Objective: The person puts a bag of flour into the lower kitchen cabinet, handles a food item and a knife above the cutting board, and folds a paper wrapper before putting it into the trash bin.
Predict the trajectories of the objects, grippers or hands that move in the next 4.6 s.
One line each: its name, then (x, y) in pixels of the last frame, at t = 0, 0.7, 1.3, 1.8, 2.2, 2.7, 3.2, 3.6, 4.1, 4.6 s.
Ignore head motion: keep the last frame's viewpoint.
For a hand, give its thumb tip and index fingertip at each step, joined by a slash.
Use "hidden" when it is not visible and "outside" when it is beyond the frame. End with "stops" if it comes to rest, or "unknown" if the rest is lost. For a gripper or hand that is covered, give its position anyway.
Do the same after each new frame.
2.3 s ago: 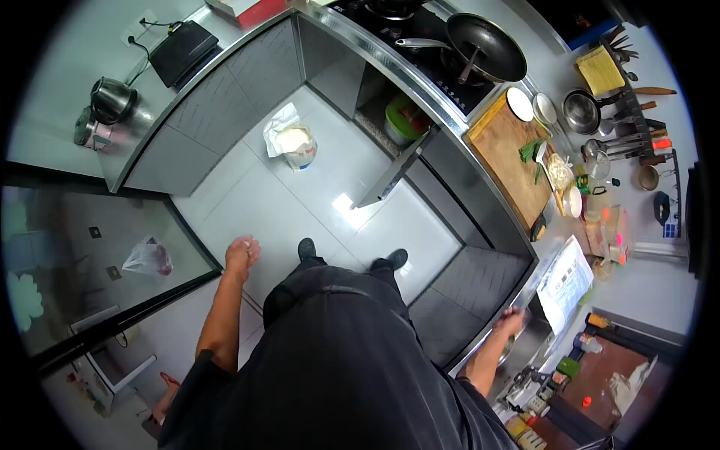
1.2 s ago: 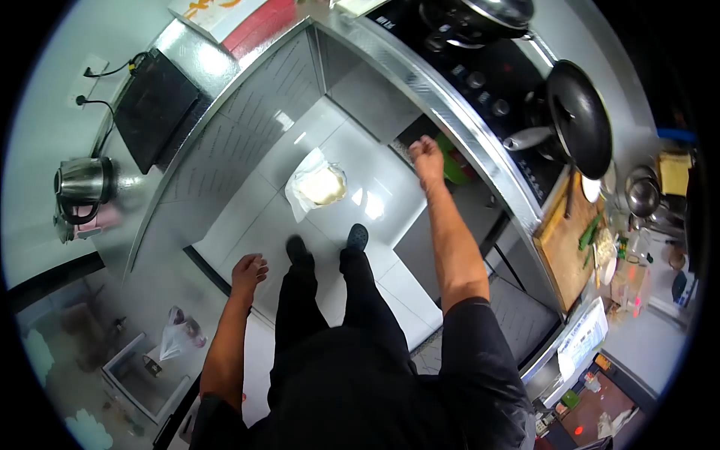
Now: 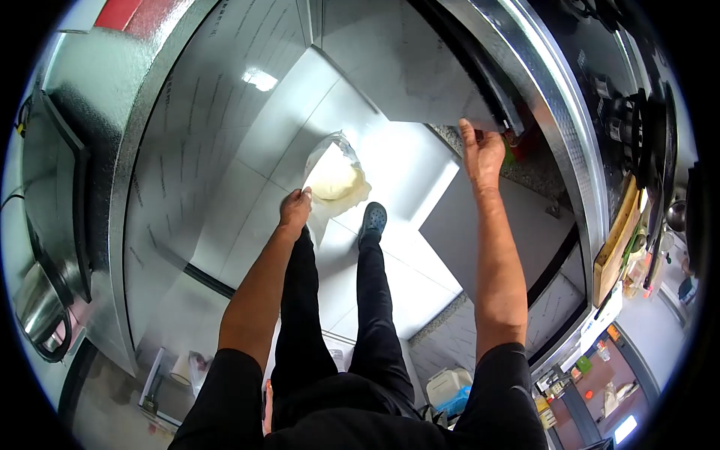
white flour bag: (335, 180) (324, 198) (322, 202) (323, 198) (316, 212) (316, 203) (360, 191) (373, 175) stops
light gray cabinet door: (411, 70) (342, 66) (264, 91) (236, 71) stops
left hand: (308, 188)/(312, 200) (311, 226)/(316, 230) (303, 237)/(305, 243) (293, 233)/(298, 239) (292, 235)/(297, 245) (293, 224)/(297, 235) (342, 185)/(339, 202) (370, 167)/(364, 181) (340, 247)/(340, 251) (330, 299)/(331, 297)
right hand: (463, 123)/(470, 128) (383, 171)/(398, 163) (238, 172)/(256, 158) (253, 171)/(269, 165) (342, 194)/(357, 188) (356, 194)/(354, 196) (387, 204)/(388, 209) (388, 185)/(389, 193) (373, 200)/(373, 206) (344, 279)/(349, 284)

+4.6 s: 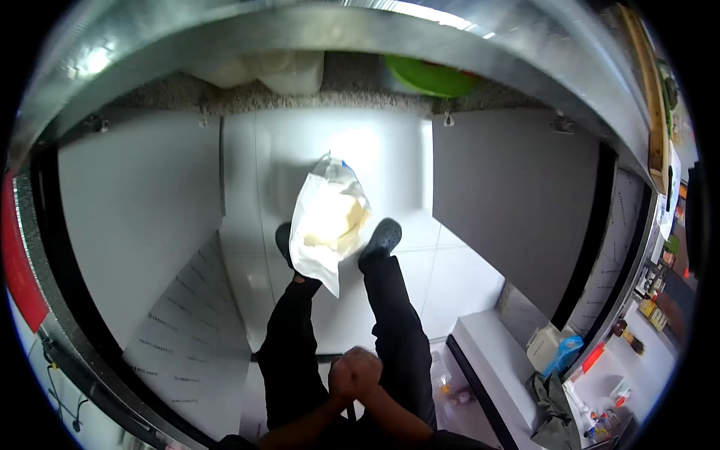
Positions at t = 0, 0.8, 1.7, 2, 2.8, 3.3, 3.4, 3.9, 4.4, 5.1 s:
white flour bag: (330, 220) (328, 223) (328, 223) (328, 221) (355, 135) (354, 85) (351, 94) (359, 65) (351, 48) (354, 46)
left hand: (355, 362)/(355, 359) (310, 246)/(287, 225) (303, 247)/(300, 251) (301, 245)/(301, 251) (303, 105)/(312, 129) (288, 67)/(308, 66) (286, 92)/(295, 87) (317, 101)/(320, 93) (328, 83)/(335, 74) (329, 95)/(336, 95)
right hand: (334, 363)/(342, 365) (384, 93)/(383, 89) (365, 207)/(380, 200) (363, 209)/(375, 211) (409, 94)/(404, 103) (405, 67)/(396, 76) (407, 96)/(398, 108) (359, 132)/(380, 97) (357, 112)/(364, 86) (341, 110)/(358, 93)

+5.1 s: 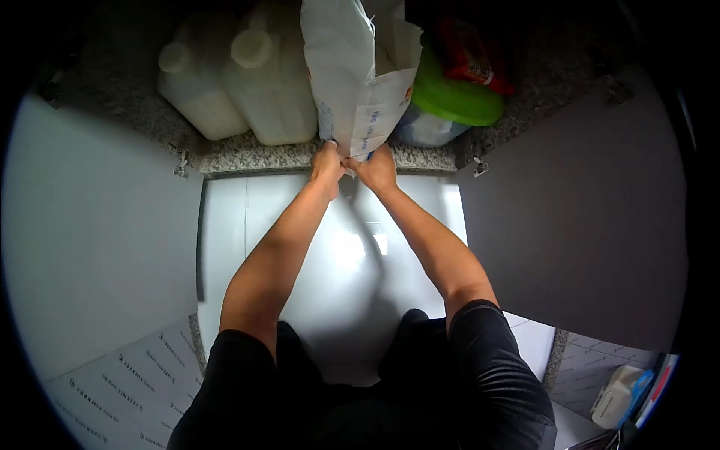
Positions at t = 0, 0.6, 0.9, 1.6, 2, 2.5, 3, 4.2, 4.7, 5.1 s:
white flour bag: (359, 79) (351, 45) (353, 37) outside (325, 12) (348, 27) (342, 23) (353, 30) (352, 26) (348, 26)
left hand: (332, 142)/(340, 146) (336, 111)/(337, 105) (336, 117)/(336, 110) (349, 68)/(320, 48) (328, 53)/(326, 55) (307, 39)/(313, 32) (324, 43)/(328, 39) (335, 45)/(360, 55) stops
right hand: (347, 162)/(368, 141) (343, 125)/(369, 118) (345, 119)/(366, 113) (311, 20)/outside (286, 59)/(280, 35) outside outside (402, 22)/(407, 17) (414, 8)/(413, 12) outside/(393, 24)

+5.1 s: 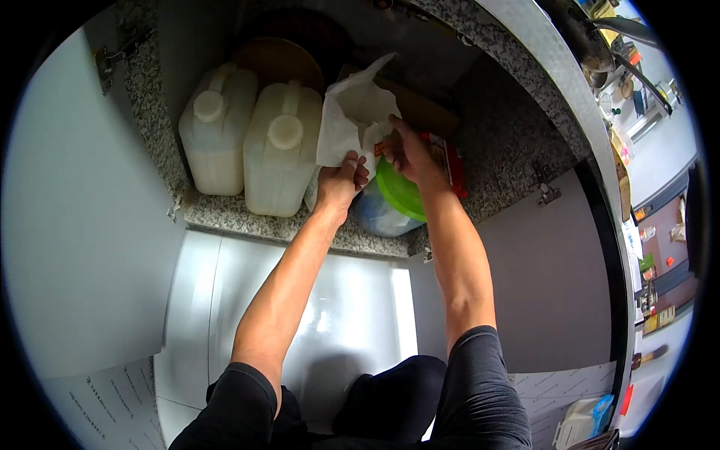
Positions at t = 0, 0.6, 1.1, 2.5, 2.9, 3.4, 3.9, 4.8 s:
white flour bag: (353, 129) (351, 123) (343, 192) (343, 192) (343, 192) (343, 192) (343, 192) hidden
light gray cabinet door: (88, 219) (88, 219) (88, 219) (95, 242) (87, 235) (120, 248) (124, 250) (191, 228)
dark gray cabinet door: (542, 281) (542, 281) (542, 281) (542, 281) (542, 281) (542, 281) (542, 281) (490, 283)
left hand: (352, 152)/(366, 163) (363, 165)/(368, 164) (364, 189)/(365, 187) unknown
right hand: (393, 119)/(391, 140) (380, 128)/(381, 149) (379, 180)/(375, 187) unknown

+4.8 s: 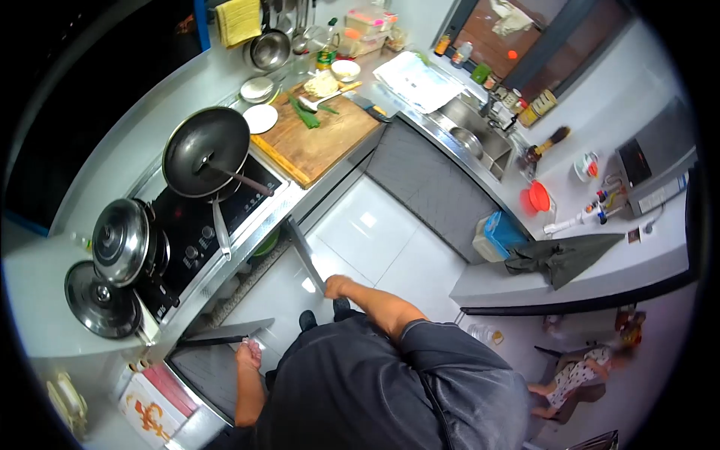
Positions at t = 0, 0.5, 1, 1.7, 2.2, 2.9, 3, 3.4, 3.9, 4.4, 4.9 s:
light gray cabinet door: (228, 333) (220, 326) (221, 317) (225, 306) (225, 306) (225, 306) (225, 306) (225, 306) (210, 319) stops
dark gray cabinet door: (305, 256) (273, 260) stops
metal ladle with yellow handle: (327, 97) (327, 97) (327, 97) (327, 97) (327, 97) (327, 96) (326, 98) (337, 96) (409, 133) (398, 156) (388, 171)
left hand: (243, 339)/(247, 338) (242, 322)/(251, 324) (234, 306)/(244, 310) (267, 293)/(272, 294) (283, 272)/(285, 273) (353, 320)/(352, 319) (355, 317)/(354, 315) (287, 309)/(288, 306) (218, 316)/(217, 297) (213, 314)/(210, 292) (211, 308)/(212, 285)
right hand: (327, 293)/(331, 292) (291, 309)/(293, 301) (412, 321)/(413, 330) (439, 261)/(437, 263) (407, 135)/(407, 134) (348, 85)/(346, 85) (347, 86)/(346, 85) (366, 91)/(367, 85) (435, 137)/(444, 136) (440, 161)/(445, 158) (434, 178)/(436, 173)

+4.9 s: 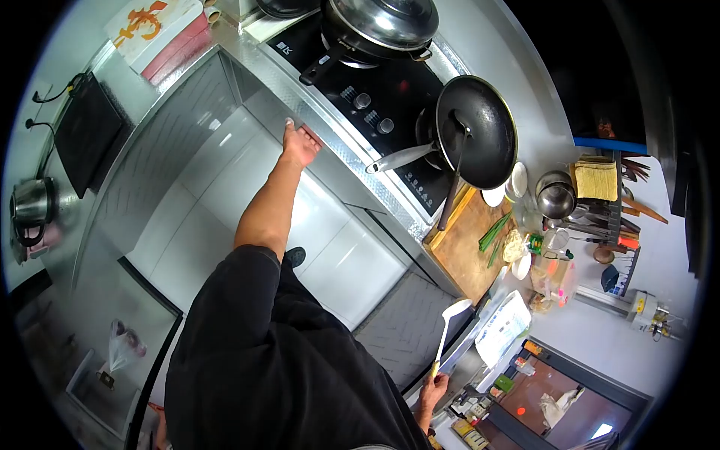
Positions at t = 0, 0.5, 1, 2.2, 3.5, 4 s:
light gray cabinet door: (264, 103) (246, 107) (218, 118) (193, 133) stops
dark gray cabinet door: (334, 178) (334, 178) (334, 178) (334, 177) (349, 256) (356, 259)
metal ladle with yellow handle: (443, 337) (411, 327) (358, 292) (309, 290) (317, 158) (330, 139)
left hand: (287, 120)/(315, 120) (257, 151)/(258, 153) (186, 155)/(185, 155) (316, 147)/(313, 138) (315, 288)/(314, 273) (326, 297)/(325, 282)
right hand: (429, 375)/(433, 375) (411, 365)/(416, 365) (377, 333)/(384, 328) (321, 348)/(331, 347) (334, 188)/(336, 189) (343, 155)/(342, 152)

